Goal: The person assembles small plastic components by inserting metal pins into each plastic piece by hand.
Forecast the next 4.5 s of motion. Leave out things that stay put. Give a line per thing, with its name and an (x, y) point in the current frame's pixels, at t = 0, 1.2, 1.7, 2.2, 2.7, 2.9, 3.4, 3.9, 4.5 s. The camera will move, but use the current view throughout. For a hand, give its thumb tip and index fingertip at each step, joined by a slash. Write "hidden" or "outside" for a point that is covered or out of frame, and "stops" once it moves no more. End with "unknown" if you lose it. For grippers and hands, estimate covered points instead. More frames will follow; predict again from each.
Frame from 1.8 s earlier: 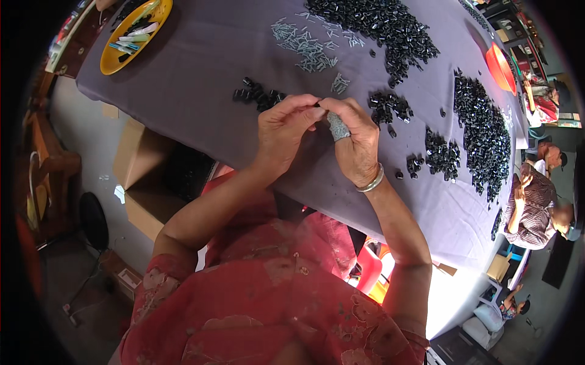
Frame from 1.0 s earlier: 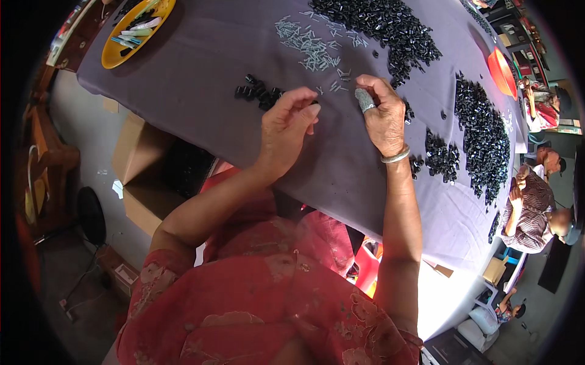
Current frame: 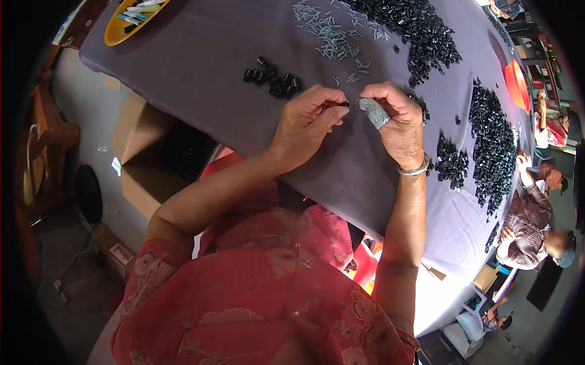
small black plastic piece: (344, 104) (344, 110) (343, 108) (342, 118) (347, 111) (348, 109) (349, 113) (353, 117) (356, 122)
small metal pin: (359, 99) (349, 110) (348, 108) (351, 109) (353, 111) (354, 108) (355, 112) (360, 115) (361, 120)
small black plastic piece: hidden hidden hidden hidden hidden hidden hidden (391, 130) (369, 117)
left hand: (344, 112)/(345, 105) (344, 116)/(348, 107) (343, 115)/(346, 108) (340, 122)/(343, 116) (346, 117)/(347, 112) (346, 115)/(348, 111) (346, 118)/(351, 112) (351, 120)/(354, 114) (355, 128)/(357, 121)
right hand: (363, 103)/(364, 95) (357, 110)/(353, 88) (356, 111)/(350, 89) (354, 114)/(348, 91) (435, 112)/(434, 100) (432, 138)/(429, 129) (409, 138)/(409, 128) (390, 137)/(392, 131) (371, 121)/(372, 108)

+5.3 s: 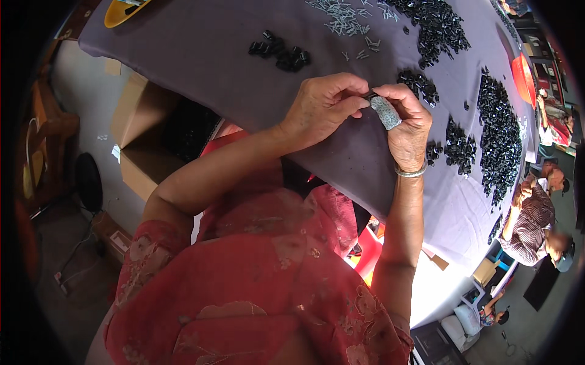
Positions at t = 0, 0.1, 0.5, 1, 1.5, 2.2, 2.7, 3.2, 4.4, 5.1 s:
left hand: (364, 103)/(368, 92) (364, 103)/(369, 88) (363, 109)/(374, 87) (352, 112)/(368, 84) (357, 114)/(368, 75) (348, 121)/(367, 91) (351, 121)/(369, 89) (305, 74)/(314, 65) (348, 101)/(353, 94) (344, 89)/(348, 77)
right hand: (374, 101)/(377, 91) (374, 102)/(376, 91) (369, 107)/(371, 97) (364, 113)/(365, 106) (361, 108)/(366, 107) (353, 116)/(363, 116) (354, 112)/(363, 110) (364, 107)/(363, 106) (426, 113)/(428, 104) (359, 99)/(355, 87)

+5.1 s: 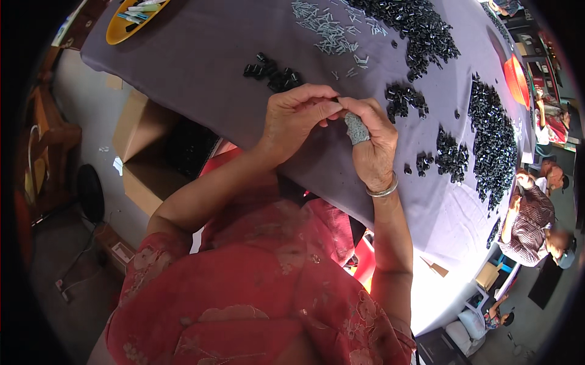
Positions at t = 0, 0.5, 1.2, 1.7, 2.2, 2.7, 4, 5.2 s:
small black plastic piece: (335, 99) (341, 110) (342, 104) (349, 105) (348, 106) (345, 102) (349, 110) (345, 103)
small metal pin: hidden hidden (362, 90) (360, 98) (352, 102) (349, 96) (357, 104) (362, 112)
left hand: (333, 108)/(337, 95) (341, 116)/(340, 110) (344, 111)/(342, 106) (347, 111)/(347, 105) (345, 113)/(347, 105) (343, 108)/(345, 102) (348, 118)/(350, 112) (345, 108)/(344, 104)
right hand: (348, 116)/(343, 105) (355, 70)/(349, 62) (367, 83)/(363, 77) (369, 96)/(363, 91) (355, 103)/(355, 96) (352, 100)/(352, 95) (359, 102)/(358, 96) (386, 94)/(386, 85)

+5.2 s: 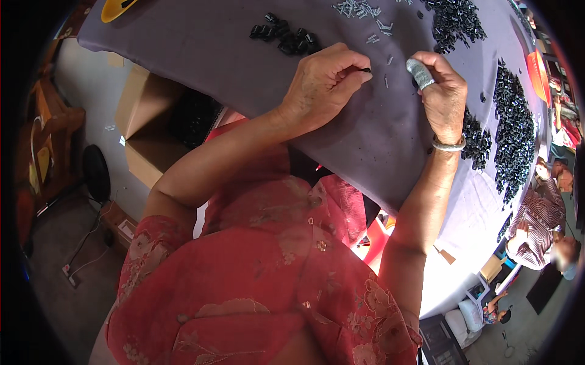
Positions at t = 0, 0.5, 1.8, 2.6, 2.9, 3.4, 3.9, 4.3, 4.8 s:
small black plastic piece: (367, 70) (368, 70) (368, 73) (368, 71) (368, 77) (371, 80) (374, 80) stops
small metal pin: (386, 82) hidden (371, 72) (374, 70) (374, 76) (376, 79) (380, 80) stops
small black plastic piece: hidden hidden hidden hidden hidden hidden hidden (413, 83) (388, 79)
left hand: (367, 76)/(365, 71) (364, 76)/(366, 70) (365, 79)/(369, 72) (367, 77)/(367, 71) (367, 83)/(368, 75) (369, 85)/(371, 78) stops
right hand: (411, 66)/(411, 57) (384, 81)/(385, 79) (376, 70)/(378, 67) (410, 62)/(406, 52) (463, 92)/(462, 83) (421, 94)/(428, 89) (422, 102)/(423, 94) (414, 88)/(414, 77) (391, 83)/(392, 71)

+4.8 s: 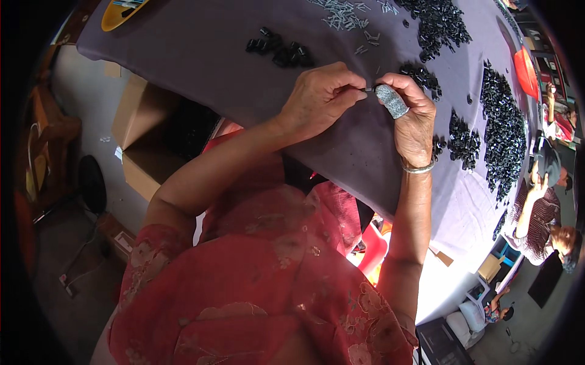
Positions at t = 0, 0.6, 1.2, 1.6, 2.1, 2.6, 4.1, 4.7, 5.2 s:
small black plastic piece: (376, 88) (369, 88) (364, 98) hidden hidden hidden hidden hidden hidden
small black plastic piece: hidden hidden hidden hidden hidden hidden (414, 79) (366, 87) (364, 79)
left hand: (361, 95)/(362, 89) (360, 94)/(362, 86) (359, 102)/(364, 88) (351, 106)/(365, 85) (344, 108)/(367, 80) (334, 96)/(349, 86) (361, 95)/(368, 82) (365, 93)/(369, 77) (364, 86)/(366, 79)
right hand: (378, 91)/(379, 80) (373, 94)/(373, 84) (369, 102)/(369, 95) (360, 107)/(361, 103) (354, 110)/(363, 108) (387, 110)/(386, 104) (416, 83)/(414, 74) (396, 83)/(394, 75) (392, 72)/(379, 64)

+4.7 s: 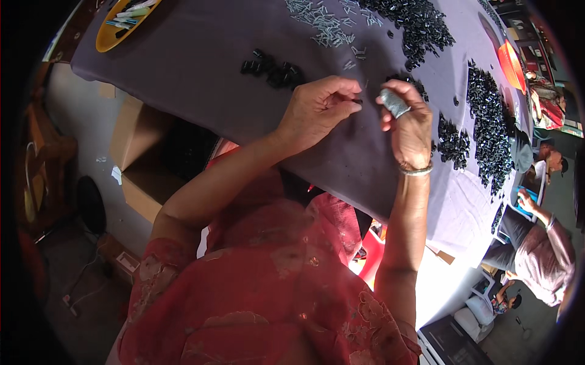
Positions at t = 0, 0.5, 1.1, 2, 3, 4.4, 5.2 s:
small metal pin: (367, 82) (365, 86) (362, 91) (361, 96) hidden (361, 99) (363, 97)
right hand: (385, 95)/(383, 87) (381, 83)/(368, 77) (366, 89)/(364, 81) (364, 88)/(361, 88) (359, 91)/(357, 90) (402, 111)/(402, 98) (407, 110)/(404, 104)

